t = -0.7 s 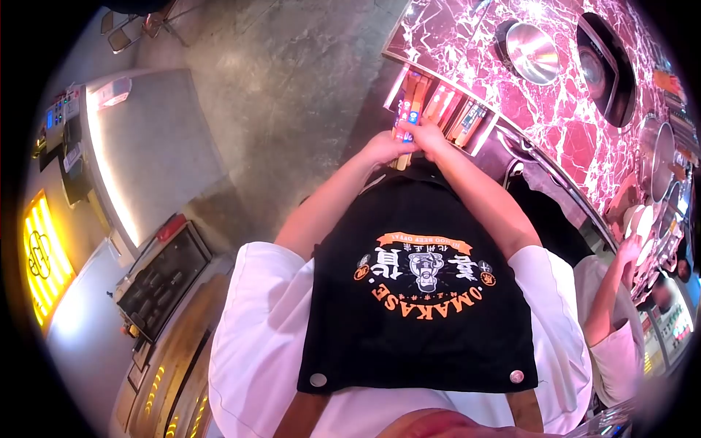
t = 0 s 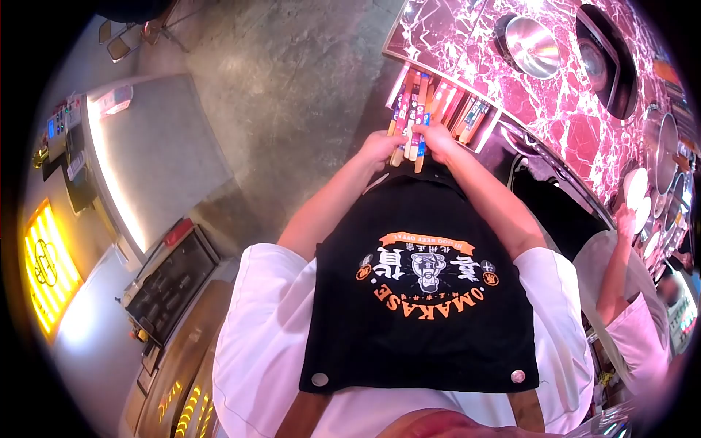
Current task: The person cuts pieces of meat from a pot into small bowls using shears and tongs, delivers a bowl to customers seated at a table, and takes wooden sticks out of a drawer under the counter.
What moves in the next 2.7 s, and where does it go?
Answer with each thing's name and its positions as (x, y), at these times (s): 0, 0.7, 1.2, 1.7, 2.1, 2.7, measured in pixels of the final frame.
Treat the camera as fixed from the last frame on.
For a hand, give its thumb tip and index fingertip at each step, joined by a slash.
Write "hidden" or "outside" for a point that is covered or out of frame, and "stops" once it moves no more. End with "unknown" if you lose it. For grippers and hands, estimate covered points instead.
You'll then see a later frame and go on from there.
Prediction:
bunch of wooden sticks with colored labels: (406, 126) (399, 114) (412, 109) hidden hidden hidden
drawer with stick compartments: (442, 108) (442, 108) (442, 108) (443, 109) (456, 99) (455, 93)
left hand: (407, 136)/(409, 137) (402, 132)/(403, 134) (387, 114)/(410, 113) (396, 103)/(410, 106) (402, 83)/(418, 73) (406, 75)/(425, 87)
right hand: (413, 126)/(410, 124) (412, 138)/(414, 145) unknown

